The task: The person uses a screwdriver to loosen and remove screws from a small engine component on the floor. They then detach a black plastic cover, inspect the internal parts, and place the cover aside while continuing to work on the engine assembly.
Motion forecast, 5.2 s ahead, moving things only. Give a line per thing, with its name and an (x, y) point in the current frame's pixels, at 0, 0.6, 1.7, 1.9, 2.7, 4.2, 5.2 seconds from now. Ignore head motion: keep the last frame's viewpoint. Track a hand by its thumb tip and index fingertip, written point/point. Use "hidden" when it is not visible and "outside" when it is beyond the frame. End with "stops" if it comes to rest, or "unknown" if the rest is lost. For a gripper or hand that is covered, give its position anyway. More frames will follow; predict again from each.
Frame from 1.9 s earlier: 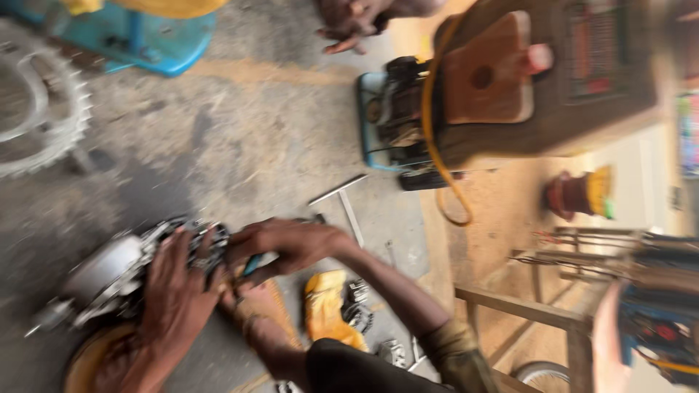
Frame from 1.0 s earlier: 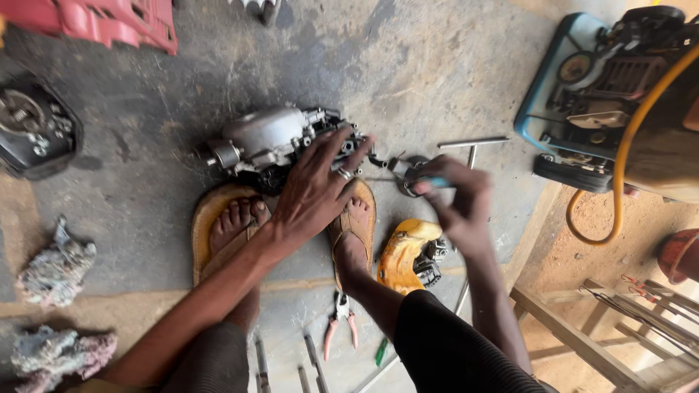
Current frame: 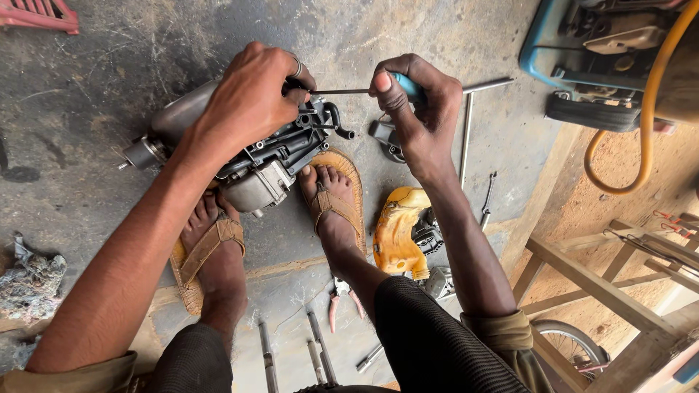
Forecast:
teal T-handle screwdriver: (380, 91) (377, 76) (364, 92) (374, 91) (373, 96) (372, 89) (371, 88)
small silver and black engine: (242, 147) (239, 149) (229, 141) (223, 141) (227, 136) stops
left hand: (304, 105)/(305, 92) (301, 102)/(303, 90) (356, 96)/(349, 82) (349, 89)/(349, 90) (361, 97)/(357, 83) (332, 88)/(344, 83) (353, 94)/(354, 83)
right hand: (374, 79)/(375, 83) (369, 54)/(366, 67) (379, 79)/(376, 73) (400, 75)/(403, 104) (396, 82)/(387, 119) (400, 104)/(381, 35) (406, 57)/(419, 69)

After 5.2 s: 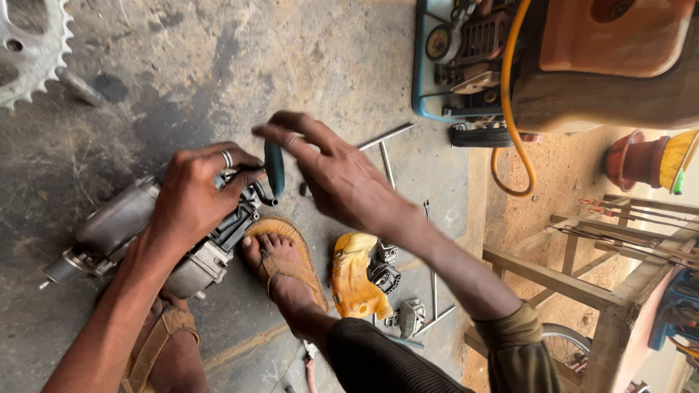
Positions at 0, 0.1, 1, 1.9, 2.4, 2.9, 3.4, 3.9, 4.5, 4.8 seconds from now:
teal T-handle screwdriver: (270, 167) (275, 149) (260, 171) (260, 167) (262, 159) (261, 159) (262, 166) (259, 167) (262, 161) (253, 167)
small silver and black engine: (153, 235) (156, 216) (156, 237) (161, 232) (159, 232) (155, 232) (156, 233) (149, 236) stops
left hand: (261, 172)/(261, 164) (258, 161)/(259, 150) (255, 176)/(254, 168) (250, 178)/(251, 169) (249, 179)/(249, 170) (244, 179)/(247, 171) stops
right hand: (283, 142)/(300, 146) (277, 148)/(292, 136) (271, 172)/(284, 153) (272, 168)/(277, 156) (274, 168)/(289, 161) (280, 171)/(296, 165) (276, 169)/(291, 159) (294, 173)/(246, 154) (295, 151)/(281, 127) (287, 174)/(249, 163)

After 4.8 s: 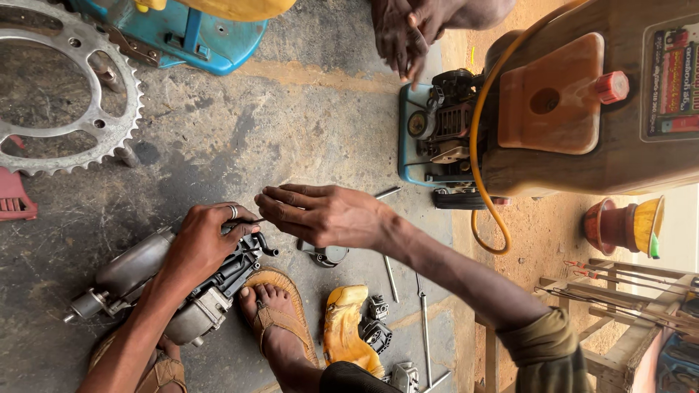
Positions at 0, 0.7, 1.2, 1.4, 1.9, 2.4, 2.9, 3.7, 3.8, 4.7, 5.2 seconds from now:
teal T-handle screwdriver: (262, 219) (274, 215) (264, 223) (270, 216) (275, 214) (275, 217) (278, 222) (271, 217) (272, 217) (256, 231) (268, 212)
small silver and black engine: (167, 279) (172, 282) (171, 281) (170, 282) (173, 278) (174, 278) (176, 279) (178, 282) (181, 282) (195, 280) (198, 278)
left hand: (249, 230)/(252, 222) (252, 229)/(254, 222) (249, 230)/(253, 222) (249, 229)/(254, 219) (250, 227)/(253, 220) (251, 228)/(255, 220) (250, 230)/(253, 225) (247, 229)/(254, 221) (232, 232)/(241, 224) (228, 235)/(227, 226) (226, 237)/(227, 225)
right hand: (291, 225)/(261, 215) (291, 211)/(278, 186) (298, 217)/(259, 201) (268, 212)/(252, 194) (287, 237)/(264, 210) (270, 202)/(261, 185) (296, 231)/(272, 211) (305, 211)/(260, 208) (300, 207)/(260, 209) (283, 248)/(250, 212) (264, 196)/(293, 227)

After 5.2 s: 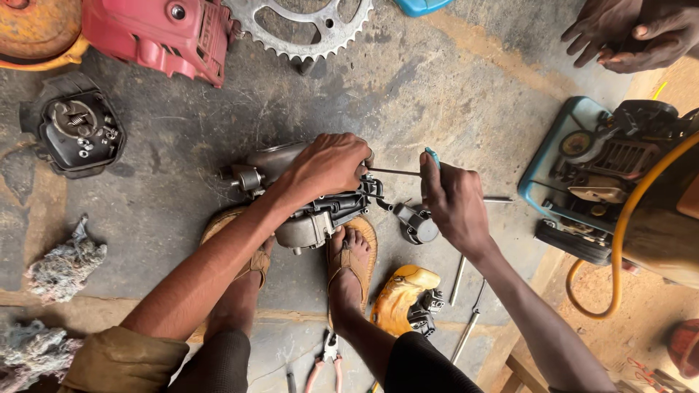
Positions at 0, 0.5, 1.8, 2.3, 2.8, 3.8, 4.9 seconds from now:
teal T-handle screwdriver: (415, 174) (418, 182) (422, 183) (419, 183) (419, 184) (425, 183) (393, 179)
left hand: (348, 175)/(354, 164) (284, 148)/(251, 168) (75, 150)/(69, 93) (88, 146)/(70, 109) (177, 153)/(209, 120) (85, 146)/(79, 102) (351, 203)/(364, 168)
right hand: (424, 157)/(426, 198) (427, 174)/(432, 189) (431, 178)/(431, 192) (427, 178)/(430, 193) (427, 179)/(428, 193) (436, 171)/(429, 154) (423, 177)/(396, 173)

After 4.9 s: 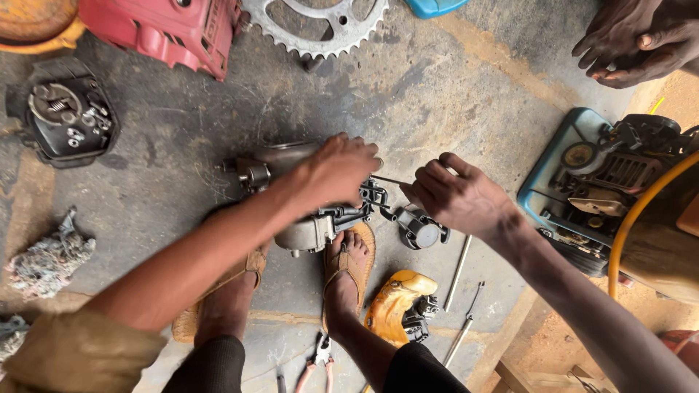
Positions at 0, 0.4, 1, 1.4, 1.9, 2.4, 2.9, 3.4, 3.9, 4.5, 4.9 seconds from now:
teal T-handle screwdriver: (400, 183) (419, 187) (426, 189) (429, 194) (432, 186) (428, 187) (444, 233) (426, 230) (412, 235) (400, 229) (404, 216)
left hand: (354, 205)/(369, 169) (356, 195)/(351, 175) (356, 196)/(350, 173) (354, 204)/(354, 175) (357, 197)/(356, 171) (352, 187)/(353, 174) (353, 188)/(352, 172) (351, 188)/(353, 172) (351, 190)/(351, 172) (358, 201)/(370, 170) (358, 197)/(357, 163)
right hand: (430, 182)/(403, 177) (420, 182)/(435, 212) (458, 165)/(458, 162) (427, 228)/(424, 187) (433, 167)/(435, 150) (435, 173)/(426, 179) (440, 226)/(433, 230) (434, 223)/(428, 227) (429, 242)/(407, 231) (405, 249)/(383, 250) (404, 233)/(392, 225)

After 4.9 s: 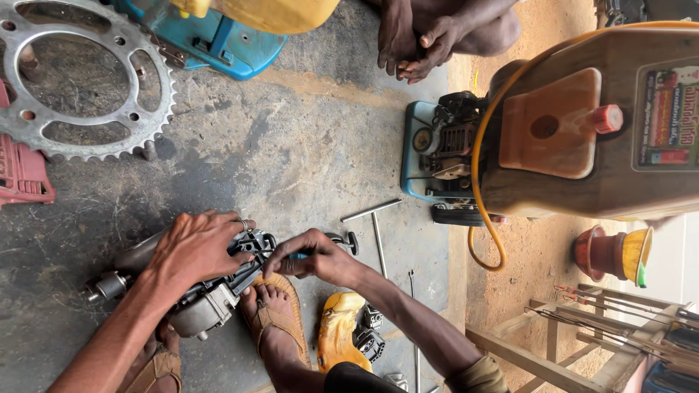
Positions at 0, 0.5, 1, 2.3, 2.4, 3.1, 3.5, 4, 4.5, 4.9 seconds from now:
teal T-handle screwdriver: (291, 255) (301, 237) (299, 245) (297, 200) stops
small silver and black engine: (188, 275) (205, 271) (186, 278) (195, 271) (196, 265) (191, 255) (200, 244) (201, 235) stops
left hand: (244, 259)/(232, 228) (259, 254)/(249, 220) (245, 263)/(238, 230) (207, 249)/(179, 217) (197, 246)/(166, 217) (183, 250)/(149, 213) (187, 244)/(150, 211) (192, 236)/(149, 206) (191, 240)/(150, 207) (192, 243)/(145, 211)
right hand: (284, 275)/(268, 274) (298, 244)/(290, 244) (291, 250)/(287, 248) (296, 258)/(287, 242) (284, 270)/(276, 250) (211, 310)/(229, 239) (234, 301)/(253, 225) (234, 293)/(247, 216) (239, 290)/(247, 215) (237, 288)/(247, 217)

